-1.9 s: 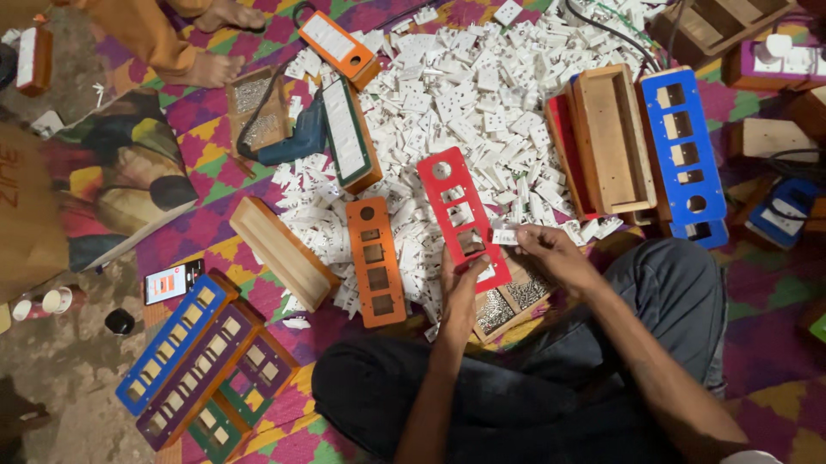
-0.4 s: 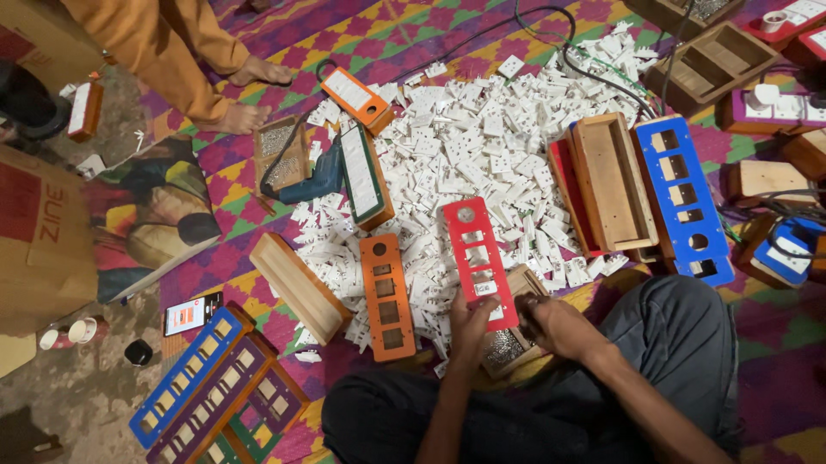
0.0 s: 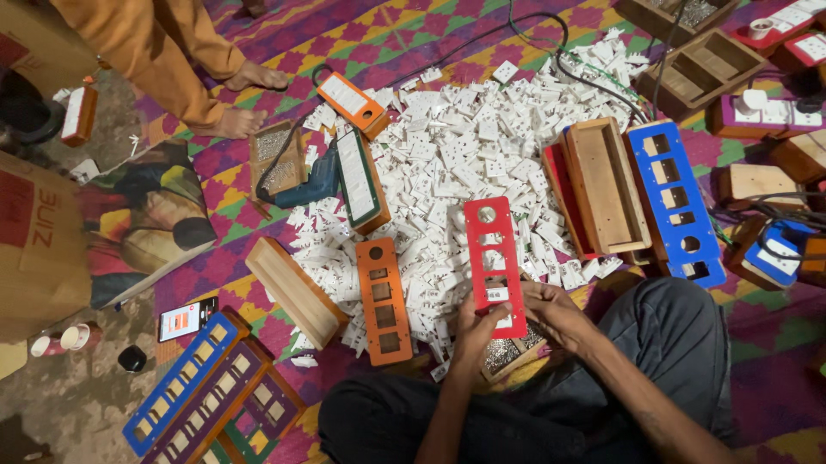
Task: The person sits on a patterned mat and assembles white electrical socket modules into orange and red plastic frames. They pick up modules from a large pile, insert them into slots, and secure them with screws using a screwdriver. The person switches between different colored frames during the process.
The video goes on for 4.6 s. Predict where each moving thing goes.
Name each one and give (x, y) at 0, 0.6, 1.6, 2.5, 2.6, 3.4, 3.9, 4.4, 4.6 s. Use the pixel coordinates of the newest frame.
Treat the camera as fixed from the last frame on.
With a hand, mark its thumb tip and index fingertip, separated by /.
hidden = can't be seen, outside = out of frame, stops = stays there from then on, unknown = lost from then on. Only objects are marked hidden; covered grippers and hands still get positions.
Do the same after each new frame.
red plastic faceplate frame: (496, 267) (482, 262) (481, 272) (482, 275) (476, 275) (471, 272) (458, 271) (494, 267) (491, 265)
white switch module: (497, 294) (487, 289) (484, 296) (484, 297) (481, 298) (477, 295) (467, 293) (494, 294) (491, 293)
white switch module: hidden hidden hidden hidden hidden hidden (505, 241) (495, 282) (490, 281)
left hand: (508, 307)/(497, 285) (496, 301)/(486, 284) (491, 300)/(486, 288) (487, 305)/(477, 287) (484, 303)/(477, 284) (483, 303)/(478, 286) (480, 297)/(466, 283) (502, 304)/(473, 271) (502, 303)/(484, 270)
right hand: (521, 299)/(508, 291) (530, 284)/(530, 284) (505, 294)/(500, 293) (497, 303)/(499, 295) (496, 304)/(501, 288) (500, 311)/(495, 291) (506, 252)/(506, 238) (516, 286)/(510, 268) (518, 297)/(500, 270)

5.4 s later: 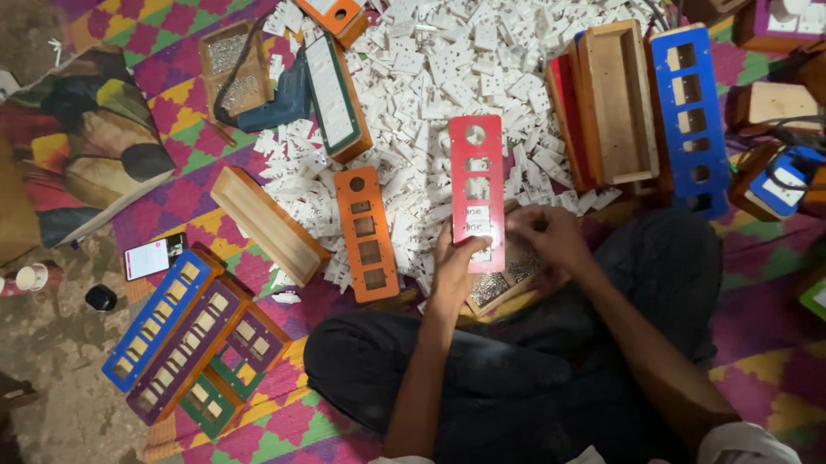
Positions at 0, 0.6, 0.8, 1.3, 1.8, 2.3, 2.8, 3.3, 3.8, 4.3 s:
red plastic faceplate frame: (478, 193) (496, 196) (497, 195) (446, 191) (449, 199) (482, 209) (481, 208) (476, 205) (470, 209) (460, 205)
white switch module: (479, 227) (491, 229) (491, 228) (454, 216) (456, 222) (483, 235) (480, 233) (478, 230) (472, 231) (467, 226)
white switch module: (478, 214) (493, 217) (494, 216) (450, 204) (452, 210) (483, 223) (479, 220) (476, 218) (470, 218) (463, 216)
left hand: (488, 241)/(476, 213) (500, 242)/(491, 210) (499, 241)/(492, 210) (462, 224)/(442, 203) (460, 232)/(434, 205) (488, 239)/(473, 212) (484, 242)/(462, 210) (482, 239)/(471, 212) (480, 241)/(468, 209) (472, 239)/(449, 203)
right hand: (517, 227)/(515, 219) (524, 207)/(527, 223) (513, 206)/(525, 228) (501, 275)/(492, 264) (484, 281)/(477, 263) (501, 227)/(498, 224) (502, 223)/(500, 216) (493, 236)/(496, 223) (495, 237)/(497, 217) (499, 233)/(503, 227)

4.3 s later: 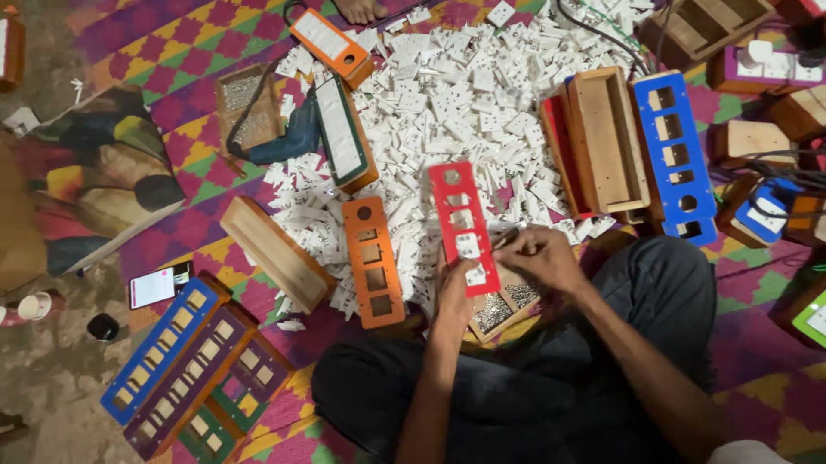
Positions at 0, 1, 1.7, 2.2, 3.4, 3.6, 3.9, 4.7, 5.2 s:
red plastic faceplate frame: (463, 229) (444, 247) (440, 251) (432, 250) (459, 243) (479, 249) (485, 251) (432, 247) (467, 255)
white switch module: (470, 250) (458, 261) (455, 265) hidden (470, 270) (487, 277) (489, 282) (446, 267) (476, 280)
white switch module: (466, 240) (453, 252) (448, 257) hidden (468, 260) (486, 266) (492, 271) (444, 257) (476, 270)
white square socket module: hidden hidden hidden hidden (457, 237) (477, 243) (484, 246) (427, 240) (465, 247)
left hand: (476, 262)/(452, 228) (444, 244)/(419, 239) (439, 244)/(411, 249) (439, 247)/(428, 242) (467, 249)/(443, 228) (486, 257)/(471, 234) (492, 258)/(479, 235) (439, 250)/(424, 234) (473, 258)/(464, 240)
right hand: (501, 257)/(505, 251) (534, 156)/(538, 141) (497, 189)/(502, 183) (443, 153)/(457, 129) (515, 278)/(512, 274) (512, 253)/(508, 249) (509, 251)/(500, 245) (489, 317)/(494, 317) (518, 232)/(514, 234)

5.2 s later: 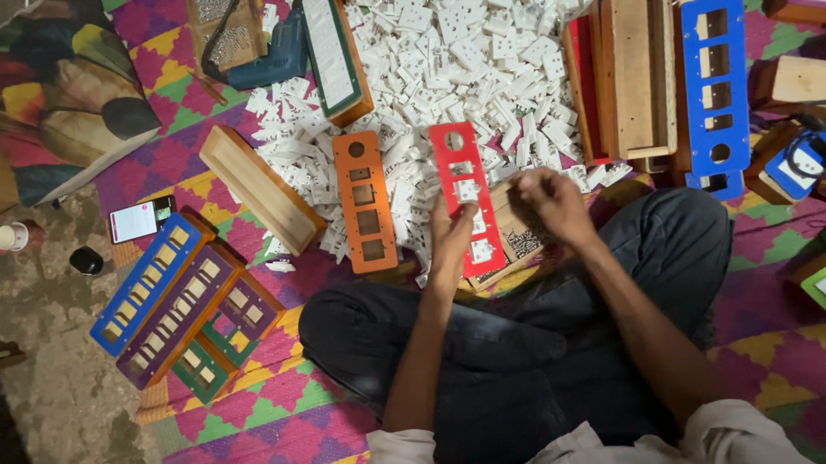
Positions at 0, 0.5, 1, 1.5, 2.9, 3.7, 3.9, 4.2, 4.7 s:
red plastic faceplate frame: (467, 200) (482, 204) (480, 204) (464, 207) (486, 219) (494, 224) (492, 225) (452, 212) (447, 218)
white switch module: (476, 227) (487, 235) (485, 234) (475, 232) (490, 250) (492, 258) (490, 258) (461, 243) (458, 246)
white switch module: (476, 217) (481, 219) (485, 222) (471, 221) (489, 239) (493, 247) (491, 247) (477, 241) (455, 233)
white square socket module: (466, 191) (482, 196) (479, 195) (460, 197) (487, 212) (496, 221) (493, 220) (452, 208) (447, 210)
white switch module: hidden hidden hidden hidden (485, 189) (497, 196) (495, 196) (450, 186) (439, 187)
left hand: (474, 203)/(465, 183) (487, 208)/(483, 187) (482, 208)/(464, 189) (470, 208)/(450, 179) (492, 202)/(487, 181) (503, 209)/(500, 192) (502, 210)/(501, 193) (459, 195)/(451, 177) (448, 199)/(442, 184)
right hand: (526, 175)/(521, 177) (510, 195)/(502, 190) (497, 210)/(505, 195) (504, 197)/(507, 192) (521, 232)/(522, 225) (517, 197)/(506, 196) (523, 185)/(507, 199) (492, 237)/(489, 230) (486, 234)/(489, 224)

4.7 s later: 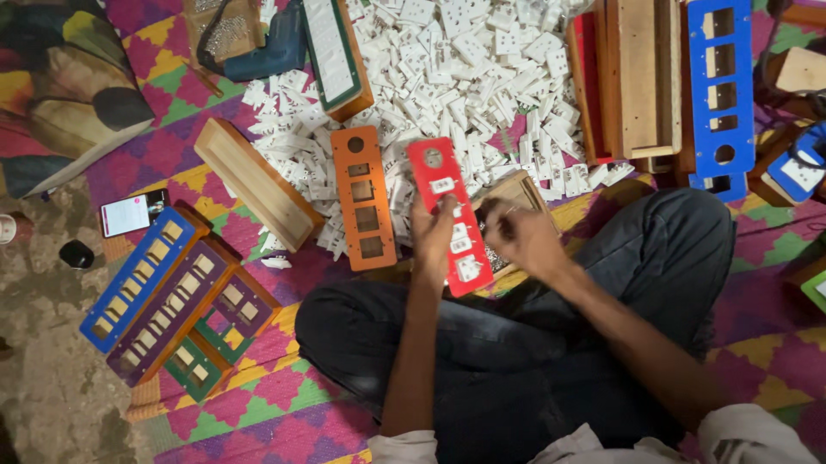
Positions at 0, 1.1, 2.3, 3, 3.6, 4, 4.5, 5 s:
red plastic faceplate frame: (450, 217) (480, 221) (511, 234) (427, 187) (469, 176) (479, 180) (451, 175) (443, 177)
white switch module: (461, 245) hidden (502, 259) (403, 162) (463, 149) (477, 153) (439, 145) (431, 146)
white switch module: (458, 232) hidden (506, 246) (412, 171) (466, 163) (479, 168) (442, 156) (437, 157)
white square socket module: (450, 209) hidden (515, 222) (428, 190) (471, 189) (480, 194) (451, 180) (445, 180)
white switch module: (443, 186) (484, 195) (521, 198) (446, 207) (478, 215) (483, 219) (461, 203) (454, 203)
left hand: (451, 198)/(446, 183) (488, 207)/(481, 182) (495, 202)/(515, 188) (426, 183)/(430, 167) (506, 219)/(494, 195) (509, 224)/(497, 196) (480, 208)/(466, 183) (467, 207)/(453, 182)
right hand: (490, 233)/(493, 224) (501, 199)/(498, 194) (537, 156)/(521, 166) (494, 263)/(489, 244) (515, 207)/(513, 211) (508, 220)/(495, 212) (481, 272)/(482, 267) (490, 237)/(484, 235)

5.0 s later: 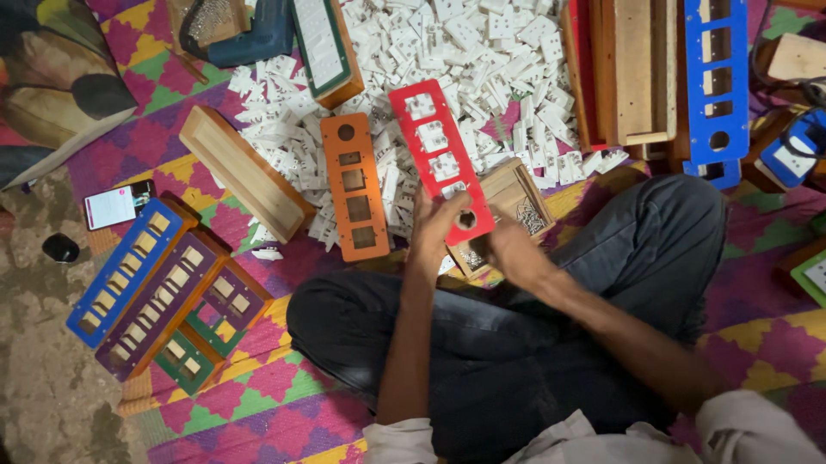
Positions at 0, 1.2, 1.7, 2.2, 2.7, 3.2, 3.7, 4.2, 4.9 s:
red plastic faceplate frame: (441, 162) (461, 164) (455, 159) (489, 171) (446, 170) (452, 171) (482, 175) (470, 179) (473, 185)
white switch module: (430, 130) (452, 132) (452, 132) (490, 143) (441, 142) (448, 141) (486, 150) (466, 146) (463, 154)
white switch module: (435, 142) (455, 145) (455, 145) (489, 158) (444, 153) (451, 153) (484, 163) (466, 159) (467, 167)
white square socket module: (444, 166) (461, 169) (459, 173) (488, 186) (451, 179) (455, 179) (481, 189) (469, 184) (473, 192)
white switch module: (453, 189) (468, 193) hidden hidden hidden hidden hidden (475, 210) (480, 220)
left hand: (466, 194)/(452, 168) (472, 195)/(473, 176) (480, 182)/(469, 167) (504, 202)/(493, 177) (463, 190)/(456, 170) (467, 193)/(454, 167) (489, 201)/(483, 174) (480, 199)/(464, 181) (487, 194)/(472, 163)
right hand: (489, 224)/(483, 222) (489, 209)/(492, 192) (516, 216)/(510, 209) (513, 190)/(498, 188) (489, 238)/(490, 228) (499, 208)/(495, 198) (498, 191)/(497, 185) (488, 206)/(490, 186) (519, 215)/(513, 203)

